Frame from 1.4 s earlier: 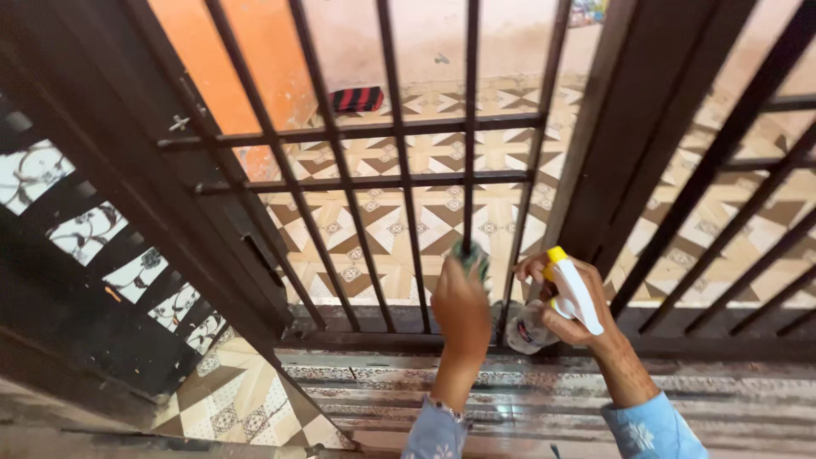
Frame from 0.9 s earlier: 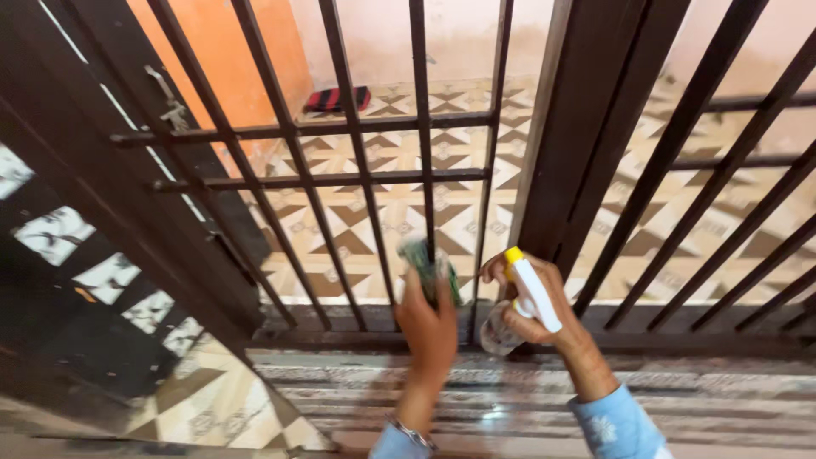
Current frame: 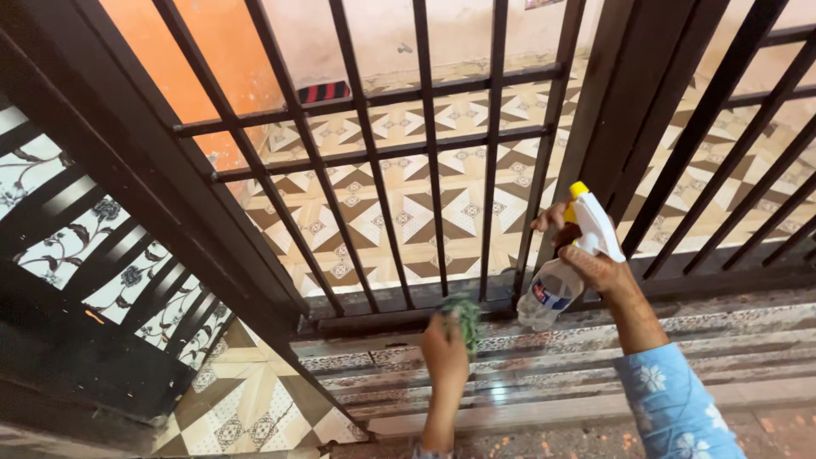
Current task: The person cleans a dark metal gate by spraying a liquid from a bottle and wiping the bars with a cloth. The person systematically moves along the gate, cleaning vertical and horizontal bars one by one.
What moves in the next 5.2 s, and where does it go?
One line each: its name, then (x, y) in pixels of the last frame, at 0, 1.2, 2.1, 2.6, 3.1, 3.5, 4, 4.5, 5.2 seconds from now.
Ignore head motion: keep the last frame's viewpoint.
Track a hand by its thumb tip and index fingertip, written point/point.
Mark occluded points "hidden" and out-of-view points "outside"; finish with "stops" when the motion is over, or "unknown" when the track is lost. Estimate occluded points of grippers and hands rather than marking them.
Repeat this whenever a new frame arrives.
clear spray bottle with white and yellow trigger: (570, 261) (494, 262) (489, 270) (491, 265) (491, 266) (490, 259) (500, 262) (495, 265) (494, 268)
green patterned cloth: (462, 321) (454, 280) (453, 255) (443, 252) (451, 212) (451, 279) (452, 181) (458, 294) (449, 189)
left hand: (453, 309)/(453, 308) (456, 275)/(447, 271) (451, 247)/(443, 251) (455, 243)/(446, 240) (451, 202)/(440, 200) (454, 275)/(445, 268) (461, 179)/(449, 195) (454, 284)/(448, 280) (452, 170)/(442, 178)
right hand: (557, 254)/(549, 220) (482, 257)/(477, 222) (477, 270)/(471, 236) (476, 262)/(477, 233) (479, 262)/(484, 227) (474, 256)/(475, 224) (489, 259)/(493, 222) (483, 267)/(474, 229) (480, 267)/(481, 228)

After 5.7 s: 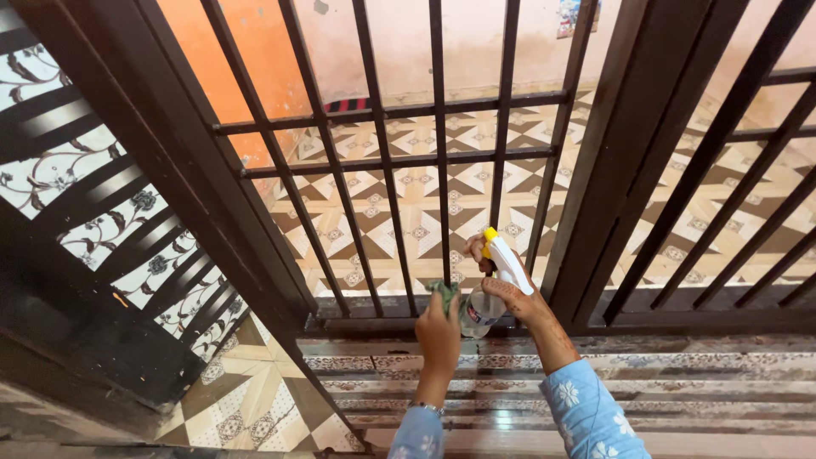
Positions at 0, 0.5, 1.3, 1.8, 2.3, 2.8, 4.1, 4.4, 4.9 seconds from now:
green patterned cloth: (446, 298) (442, 217) (439, 209) (448, 297) (391, 301) (417, 229) (425, 266) (418, 301) (413, 261)
left hand: (455, 296)/(449, 297) (455, 216)/(445, 214) (453, 207)/(443, 211) (450, 295)/(445, 286) (407, 309)/(401, 298) (423, 223)/(422, 224) (425, 256)/(427, 262) (430, 287)/(424, 285) (430, 257)/(417, 267)
right hand: (479, 283)/(474, 250) (480, 285)/(482, 244) (470, 277)/(473, 241) (470, 280)/(473, 252) (480, 283)/(481, 250) (486, 278)/(488, 250) (491, 279)/(493, 250) (492, 272)/(496, 246) (490, 281)/(491, 243)

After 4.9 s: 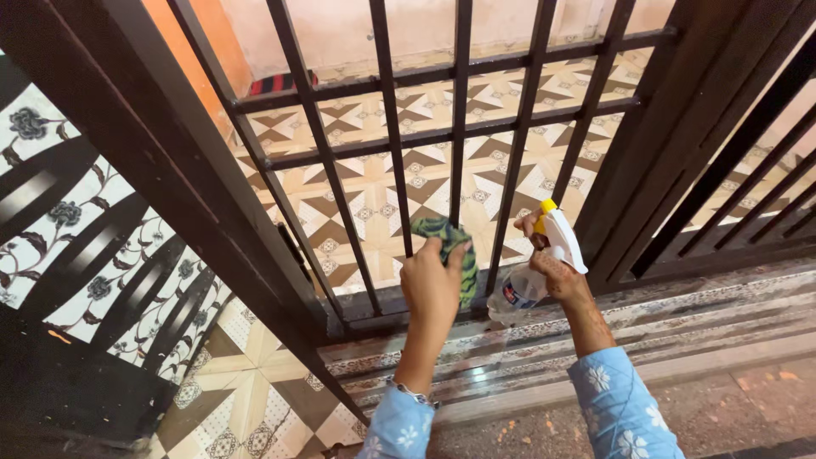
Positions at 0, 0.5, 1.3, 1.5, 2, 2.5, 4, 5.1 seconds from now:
green patterned cloth: (449, 251) (454, 204) (449, 252) (459, 171) (458, 289) (451, 301) (453, 302) (452, 312)
left hand: (469, 244)/(453, 256) (465, 195)/(456, 206) (462, 241)/(449, 245) (473, 164)/(458, 176) (463, 275)/(454, 287) (461, 299)/(451, 302) (458, 301)/(448, 309) (452, 313)/(444, 316)

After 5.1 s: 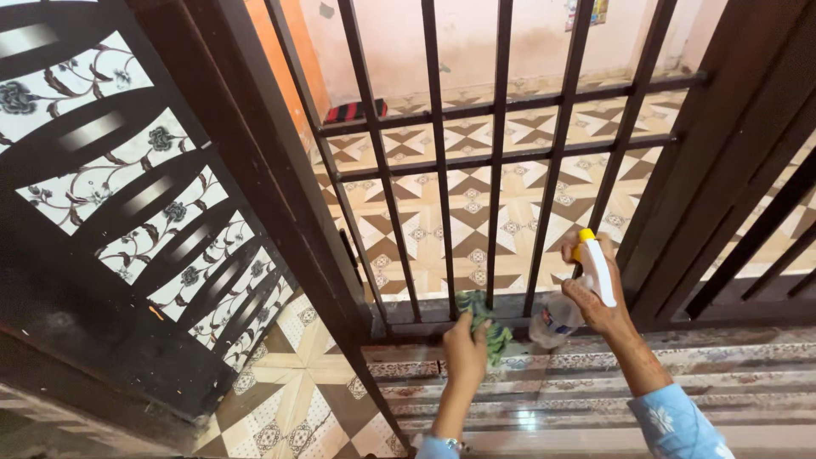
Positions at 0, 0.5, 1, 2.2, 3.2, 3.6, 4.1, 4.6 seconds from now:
clear spray bottle with white and yellow trigger: (573, 293) (523, 300) (503, 290) (497, 294) (502, 296) stops
green patterned cloth: (483, 323) (438, 218) (450, 244) (444, 188) (449, 289) (452, 180) (450, 244) (443, 288)
left hand: (483, 323)/(475, 325) (457, 222)/(449, 226) (453, 236)/(446, 248) (454, 182)/(447, 201) (463, 290)/(453, 296) (456, 181)/(453, 191) (455, 245)/(457, 253) (458, 287)/(452, 290)
right hand: (560, 281)/(567, 250) (513, 295)/(511, 235) (492, 286)/(499, 266) (487, 292)/(495, 272) (493, 290)/(499, 272) (494, 288)/(502, 269) (488, 286)/(496, 262) (489, 286)/(497, 270)

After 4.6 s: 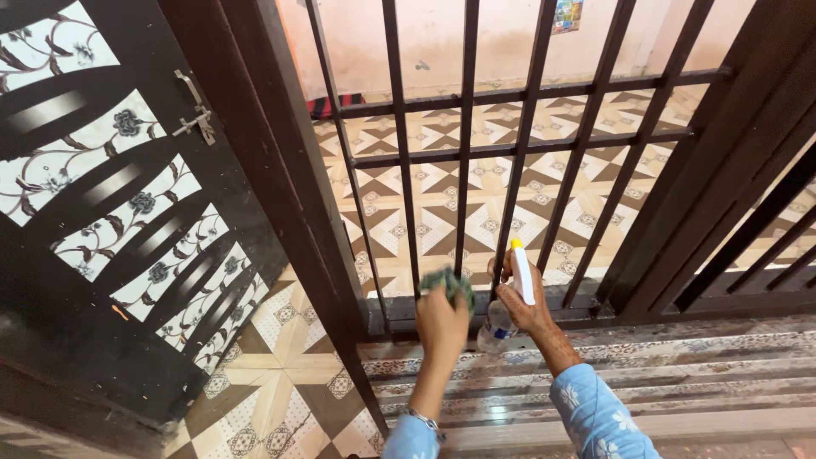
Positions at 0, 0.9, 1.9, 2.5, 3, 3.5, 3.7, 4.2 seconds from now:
green patterned cloth: (447, 288) (455, 297) (461, 254) (452, 304) (467, 201) (457, 312) (454, 324) (394, 275)
left hand: (463, 287)/(456, 290) (461, 290)/(450, 297) (472, 246)/(465, 262) (466, 302)/(460, 311) (478, 195)/(472, 210) (463, 314)/(457, 321) (455, 321)/(446, 334) (410, 272)/(407, 283)

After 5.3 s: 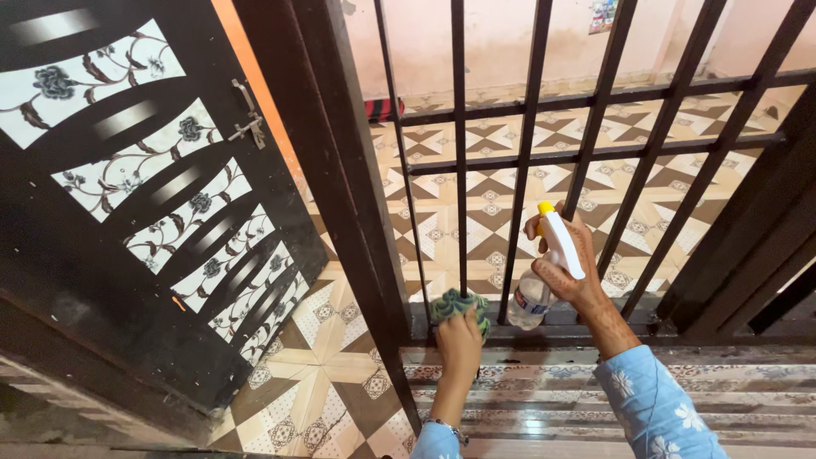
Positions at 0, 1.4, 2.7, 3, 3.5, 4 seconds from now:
green patterned cloth: (459, 311) (454, 282) (463, 284) (465, 309) (473, 198) (471, 273)
left hand: (472, 306)/(475, 310) (474, 278)/(479, 287) (482, 284)/(484, 296) (478, 328)/(478, 332) (475, 206)/(476, 199) (477, 280)/(477, 275)

